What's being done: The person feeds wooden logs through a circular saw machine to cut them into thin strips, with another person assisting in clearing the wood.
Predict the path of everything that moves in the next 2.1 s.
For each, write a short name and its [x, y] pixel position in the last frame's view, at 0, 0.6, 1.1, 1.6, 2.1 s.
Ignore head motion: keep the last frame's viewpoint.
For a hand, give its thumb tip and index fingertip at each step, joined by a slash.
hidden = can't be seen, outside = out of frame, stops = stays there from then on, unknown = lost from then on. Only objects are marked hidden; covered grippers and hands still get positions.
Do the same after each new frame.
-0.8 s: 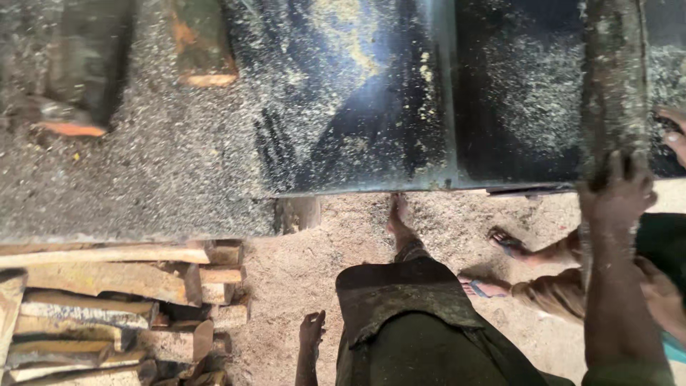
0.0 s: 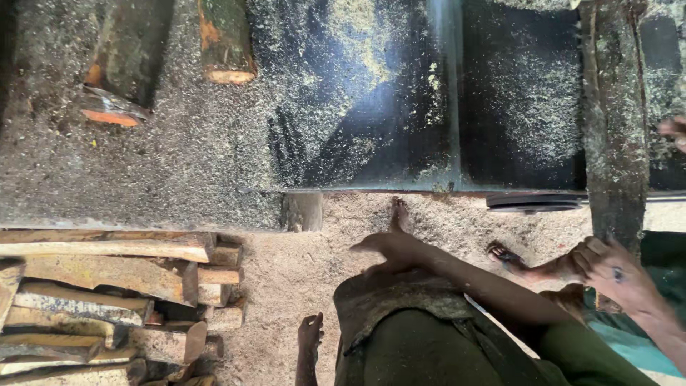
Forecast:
rough bark-covered log: hidden outside outside [426, 27] [438, 96]
left hand: [324, 307]/[320, 311] [367, 170]/[352, 155] [427, 37]/[389, 30] [423, 72]/[392, 64] [434, 158]/[401, 144]
right hand: [367, 276]/[349, 249] [458, 143]/[458, 124] [431, 41]/[456, 38] [428, 76]/[447, 65] [444, 163]/[462, 145]

